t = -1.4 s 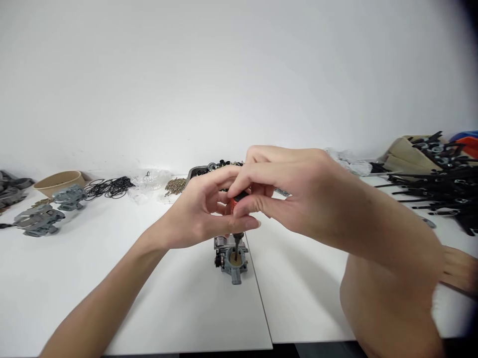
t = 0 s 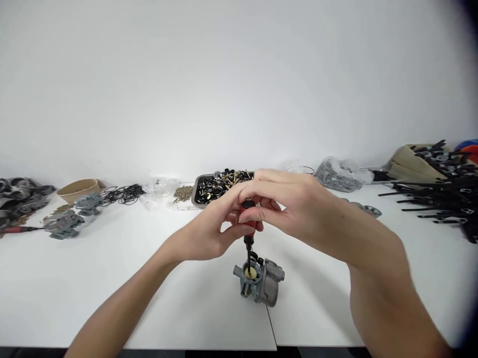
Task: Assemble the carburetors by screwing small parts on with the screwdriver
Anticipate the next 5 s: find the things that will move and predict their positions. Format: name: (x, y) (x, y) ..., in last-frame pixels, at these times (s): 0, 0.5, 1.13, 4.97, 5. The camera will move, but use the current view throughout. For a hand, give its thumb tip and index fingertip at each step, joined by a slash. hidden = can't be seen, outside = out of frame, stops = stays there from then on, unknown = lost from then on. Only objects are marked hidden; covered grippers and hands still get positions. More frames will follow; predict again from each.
red-handled screwdriver: (249, 231) (258, 240) (248, 247) (192, 245) (192, 245)
gray metal carburetor: (259, 278) (249, 280) (250, 284) (311, 217) (311, 217)
left hand: (254, 228)/(269, 208) (286, 239)/(274, 215) (264, 241)/(269, 212) unknown
right hand: (249, 208)/(247, 210) (236, 271)/(244, 262) (242, 273)/(245, 268) (262, 159)/(252, 161) (262, 159)/(252, 161)

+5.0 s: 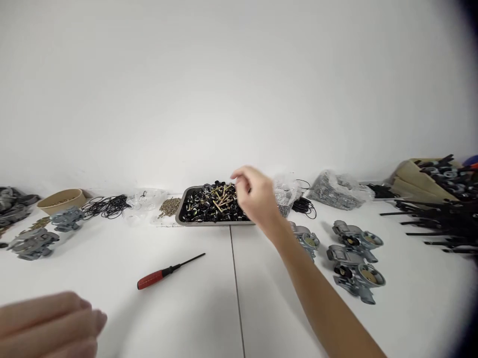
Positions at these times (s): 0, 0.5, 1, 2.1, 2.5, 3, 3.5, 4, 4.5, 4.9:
gray metal carburetor: (34, 243) (34, 243) (34, 243) (34, 243) (34, 243) (34, 243) (34, 243) (34, 243) (33, 247) (60, 239)
thin brass rod: hidden hidden hidden (186, 231) (187, 234) (177, 229) stops
brass shaft with black lever: hidden hidden hidden hidden hidden (196, 200) (180, 230) (214, 255) stops
right hand: (243, 181)/(232, 183) (216, 211)/(214, 210) (217, 206)/(214, 209) (215, 213)/(212, 216) (214, 209)/(213, 213) (197, 207)/(197, 206) (183, 233)/(183, 232) (222, 258)/(224, 261) (224, 259)/(227, 262) (223, 258)/(223, 256)

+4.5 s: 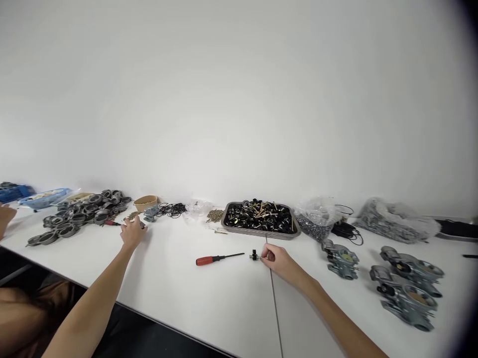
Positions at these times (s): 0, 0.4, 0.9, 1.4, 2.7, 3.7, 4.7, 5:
gray metal carburetor: (137, 225) (156, 221) (260, 287) (252, 282) (252, 282) (254, 287) stops
brass shaft with black lever: (255, 256) (256, 253) (258, 252) (259, 243) (245, 241) (229, 272) (241, 281) (240, 280)
left hand: (146, 225)/(140, 220) (164, 215)/(157, 217) (260, 283)/(263, 267) (250, 256)/(255, 249) (245, 239)/(243, 232) (229, 271)/(224, 269) (239, 280)/(241, 276) (238, 279)/(241, 276)
right hand: (263, 257)/(266, 260) (262, 256)/(262, 255) (266, 255)/(263, 257) (265, 243)/(263, 248) (248, 256)/(245, 243) (247, 259)/(242, 267) stops

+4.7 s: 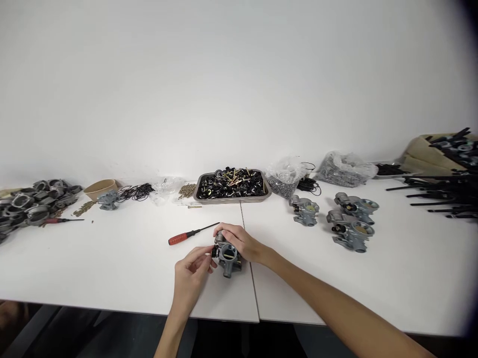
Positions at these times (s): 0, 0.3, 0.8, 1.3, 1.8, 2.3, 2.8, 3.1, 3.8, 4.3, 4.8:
red-handled screwdriver: (190, 234) (190, 234) (190, 234) (190, 234) (190, 234) (192, 233) (190, 211) (166, 200) (159, 195) (147, 190) (156, 204)
left hand: (212, 254)/(215, 248) (212, 253)/(215, 248) (207, 251)/(207, 248) (212, 250)/(214, 253) (212, 256)/(215, 259) (189, 240)/(194, 231) (193, 211)/(199, 210) (174, 196)/(166, 209) (163, 198)/(163, 196) (141, 190)/(144, 192) (149, 196)/(149, 199)
right hand: (221, 230)/(215, 239) (221, 231)/(215, 239) (221, 231)/(215, 239) (221, 232)/(215, 239) (219, 234)/(208, 236) (223, 224)/(218, 233) (226, 221)/(223, 232) (227, 222)/(225, 233) (226, 225)/(226, 236) stops

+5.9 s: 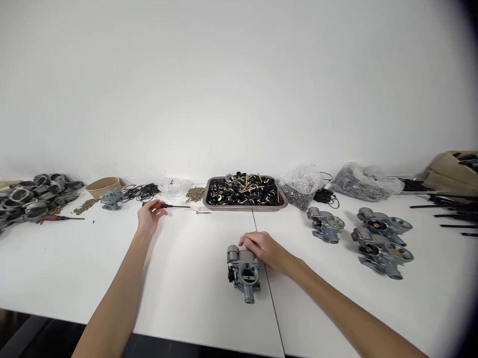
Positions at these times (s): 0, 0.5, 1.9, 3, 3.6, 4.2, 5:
red-handled screwdriver: (164, 206) (165, 204) (165, 206) (164, 200) (205, 216) (208, 219) (236, 191)
left hand: (157, 201)/(159, 203) (158, 201)/(158, 203) (158, 202)/(159, 203) (156, 196)/(157, 197) (199, 205)/(201, 209) (203, 207)/(204, 212) (242, 180)/(236, 164)
right hand: (242, 237)/(241, 250) (235, 208)/(230, 207) (246, 269)/(244, 274) (245, 227)/(242, 233) (237, 241)/(236, 233) (235, 240)/(237, 239) (245, 231)/(247, 230)

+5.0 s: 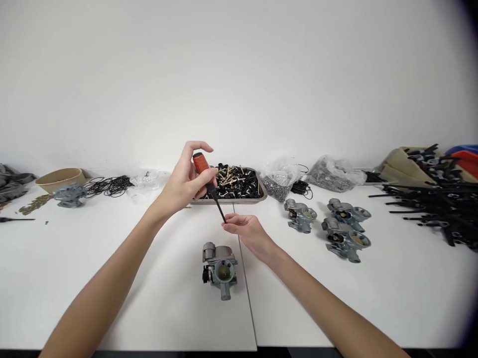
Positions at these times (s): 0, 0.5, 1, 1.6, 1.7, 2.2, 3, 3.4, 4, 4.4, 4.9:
red-handled screwdriver: (210, 186) (210, 192) (211, 196) (201, 197) (199, 199) (216, 218) (230, 227) (230, 233) (234, 243) (225, 237) (232, 240)
left hand: (217, 174)/(211, 155) (219, 180)/(216, 166) (219, 183)/(218, 172) (209, 176)/(211, 160) (209, 177)/(213, 161) (231, 202)/(239, 187) (246, 223)/(256, 205) (252, 254)/(263, 234) (231, 251)/(278, 232) (228, 262)/(250, 248) (232, 245)/(264, 227)
right hand: (222, 227)/(225, 225) (215, 233)/(220, 236) (216, 232)/(223, 238) (237, 293)/(206, 237) (234, 302)/(204, 249) (217, 300)/(202, 277) (217, 299)/(202, 275) (216, 301)/(203, 276) (228, 298)/(202, 260) (223, 271)/(204, 249) (223, 270)/(203, 251)

